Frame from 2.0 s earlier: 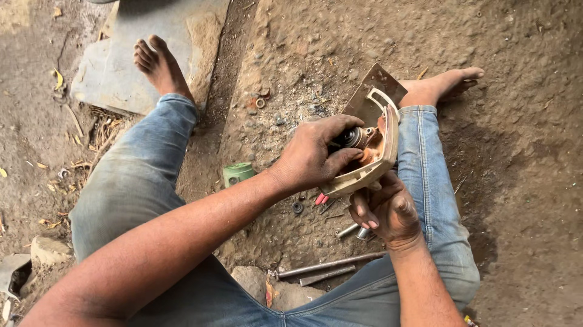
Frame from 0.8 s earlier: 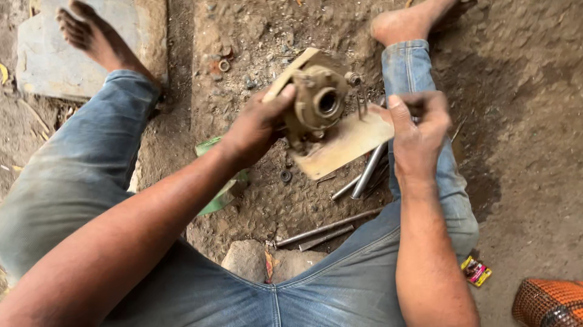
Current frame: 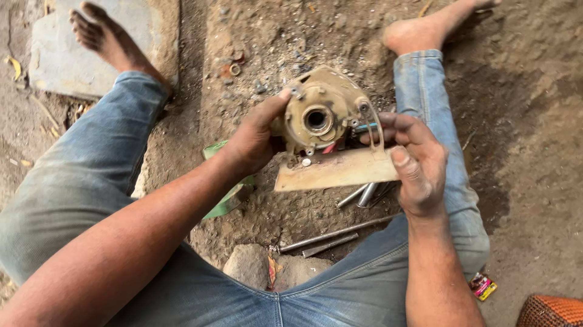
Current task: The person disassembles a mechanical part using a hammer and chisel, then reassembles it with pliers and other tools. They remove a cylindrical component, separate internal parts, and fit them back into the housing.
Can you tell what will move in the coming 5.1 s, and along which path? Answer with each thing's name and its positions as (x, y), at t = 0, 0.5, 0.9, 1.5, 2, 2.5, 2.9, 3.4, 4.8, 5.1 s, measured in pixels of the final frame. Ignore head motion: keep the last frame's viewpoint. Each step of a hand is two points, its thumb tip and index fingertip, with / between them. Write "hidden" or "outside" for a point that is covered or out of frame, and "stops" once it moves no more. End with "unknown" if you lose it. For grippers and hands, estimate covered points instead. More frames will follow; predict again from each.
beige metal gear housing with base plate: (323, 125) (312, 123) (304, 119) (311, 125) (305, 118) (302, 117) (300, 115) (312, 116) (308, 126) (310, 127)
red-handled screwdriver: hidden hidden (337, 146) (337, 146) (337, 146) (337, 146) (363, 131) (373, 156) stops
left hand: (284, 91)/(304, 103) (283, 100)/(286, 112) (278, 103)/(275, 102) (277, 119)/(276, 114) (267, 114)/(266, 105) (265, 107)/(262, 100) (262, 93)/(261, 98) (282, 108)/(277, 105) (325, 85)/(316, 80) (327, 85)/(320, 78)
right hand: (399, 151)/(381, 118) (358, 136)/(355, 117) (347, 136)/(346, 121) (370, 123)/(374, 124) (381, 146)/(379, 146) (347, 145)/(339, 132) (348, 137)/(346, 129) (329, 188)/(336, 174) (347, 127)/(343, 130) (349, 127)/(345, 133)

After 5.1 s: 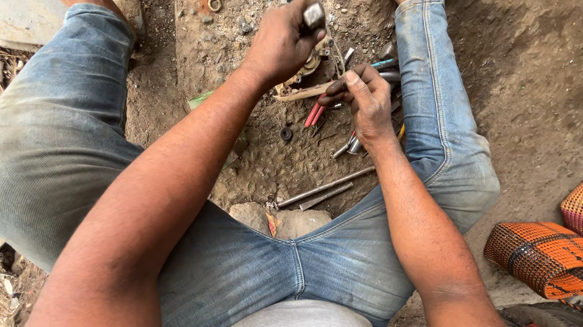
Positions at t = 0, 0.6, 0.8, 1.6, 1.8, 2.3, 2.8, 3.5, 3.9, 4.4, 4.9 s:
dark steel chisel with square head: (312, 20) (307, 25) (309, 25) (322, 34) (323, 35) (325, 36) (326, 39) (316, 30) (319, 33) (314, 30) (313, 35)
small sledgehammer with steel pipe handle: hidden hidden hidden (350, 154) (347, 166) (372, 72) (380, 77) (362, 80) (388, 64) (396, 71) (414, 70)
left hand: (328, 24)/(321, 16) (315, 40)/(307, 31) (317, 40)/(309, 29) (321, 42)/(325, 29) (319, 47)/(328, 37) (318, 45)/(324, 40) (320, 46)/(330, 29) (319, 50)/(320, 37) (312, 52)/(319, 33) (316, 42)/(319, 31) (313, 45)/(317, 32)
right hand: (351, 71)/(344, 79) (382, 75)/(382, 77) (351, 97)/(362, 86) (338, 129)/(334, 134) (340, 152)/(335, 159) (352, 65)/(352, 83) (362, 84)/(358, 99) (347, 81)/(343, 89) (369, 76)/(361, 83) (372, 83)/(362, 94) (385, 89)/(375, 106)

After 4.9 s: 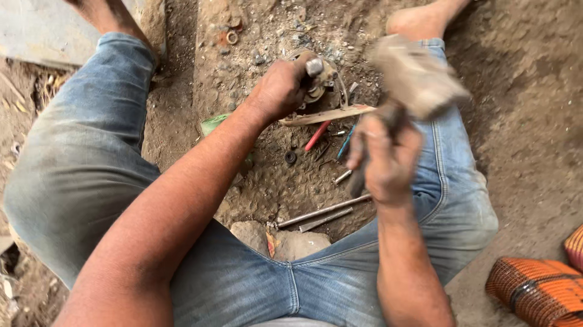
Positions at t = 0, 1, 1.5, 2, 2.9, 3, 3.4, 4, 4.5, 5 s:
beige metal gear housing with base plate: (321, 94) (321, 94) (321, 94) (333, 106) (346, 134) (346, 134) (354, 138) (356, 129) (378, 136) (358, 128)
dark steel chisel with square head: (312, 71) (311, 84) (297, 40) (313, 68) (258, 136) stops
small sledgehammer with steel pipe handle: (399, 109) (438, 111) (408, 117) (389, 117) (403, 115) (396, 112) (370, 117) (398, 90) stops
left hand: (314, 78)/(318, 67) (319, 90)/(327, 72) (306, 61)/(303, 56) (316, 93)/(312, 84) (291, 154)/(291, 154) (306, 154)/(308, 140) (336, 174)/(340, 129) (337, 163)/(347, 139) (336, 123)/(339, 110) (351, 142)/(346, 112)
right hand: (372, 125)/(364, 139) (407, 120)/(394, 132) (385, 129)/(375, 135) (369, 114)/(363, 112) (388, 115)/(384, 120) (385, 113)/(378, 118) (382, 123)/(382, 117) (342, 139)/(372, 135) (406, 137)/(396, 122) (370, 134)/(369, 117)

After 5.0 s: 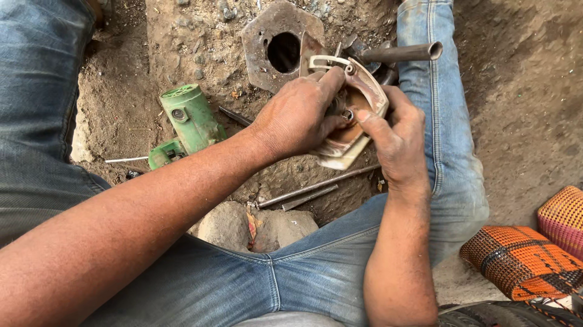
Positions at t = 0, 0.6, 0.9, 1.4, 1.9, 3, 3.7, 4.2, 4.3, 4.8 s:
beige metal gear housing with base plate: (351, 109) (348, 107) (347, 100) (335, 91) (326, 96) (370, 82) (370, 77) stops
left hand: (341, 121)/(335, 85) (338, 92)/(315, 94) (334, 113)/(329, 90) (308, 75)/(327, 67) (283, 79)/(290, 64) (341, 75)/(342, 59) (330, 85)/(352, 51) (318, 60)/(335, 31) (326, 54)/(331, 32) (340, 92)/(326, 45)
right hand: (364, 114)/(363, 91) (363, 110)/(361, 84) (367, 108)/(364, 79) (427, 97)/(415, 74) (391, 113)/(397, 70) (373, 111)/(365, 60) (377, 113)/(377, 43) (376, 114)/(372, 56) stops

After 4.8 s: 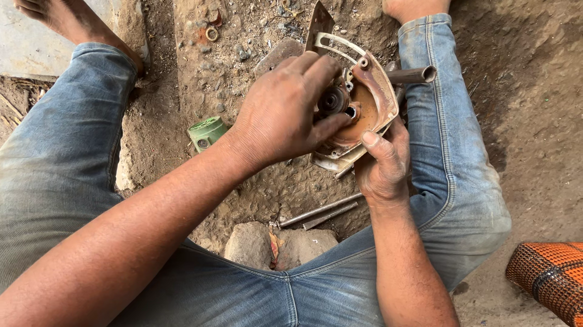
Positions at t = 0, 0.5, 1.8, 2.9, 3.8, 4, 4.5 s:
beige metal gear housing with base plate: (355, 102) (353, 101) (361, 99) (346, 96) (346, 94) (336, 93) (348, 83)
left hand: (340, 117)/(323, 77) (339, 118)/(326, 88) (326, 108)/(329, 78) (333, 126)/(314, 94) (338, 93)/(333, 125) (332, 113)/(331, 79) (325, 101)/(332, 68)
right hand: (370, 138)/(367, 84) (363, 135)/(362, 75) (356, 134)/(368, 88) (341, 141)/(359, 96) (333, 124)/(368, 99) (311, 142)/(368, 99) (341, 144)/(365, 140)

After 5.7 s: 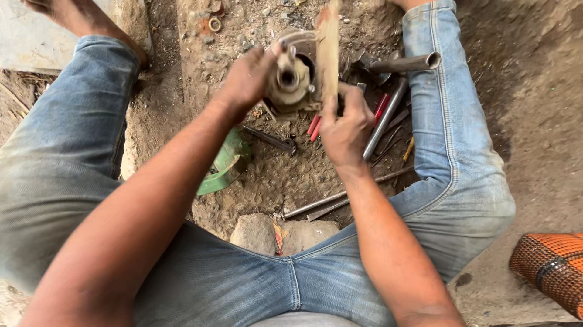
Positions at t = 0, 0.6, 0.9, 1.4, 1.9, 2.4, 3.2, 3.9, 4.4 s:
beige metal gear housing with base plate: (299, 77) (297, 78) (295, 79) (300, 93) stops
dark steel chisel with square head: (268, 138) (266, 137) (271, 133) (321, 62) (304, 29) (314, 33) (331, 55) outside (287, 19)
small sledgehammer with steel pipe handle: (392, 65) (392, 65) (392, 65) (392, 65) (365, 77) (392, 75) outside (424, 87) (400, 83)
left hand: (274, 43)/(275, 53) (279, 69)/(277, 49) (268, 61)/(259, 33) (329, 82)/(325, 77) (321, 54)/(317, 42) (318, 53)/(322, 33) (324, 59)/(323, 65) (290, 13)/(286, 0) (299, 42)/(298, 31)
right hand: (332, 95)/(336, 89) (277, 156)/(287, 127) (290, 153)/(287, 128) (329, 88)/(345, 70) (365, 107)/(368, 102) (376, 87)/(380, 85) outside (383, 113)/(384, 124) (367, 115)/(367, 125)

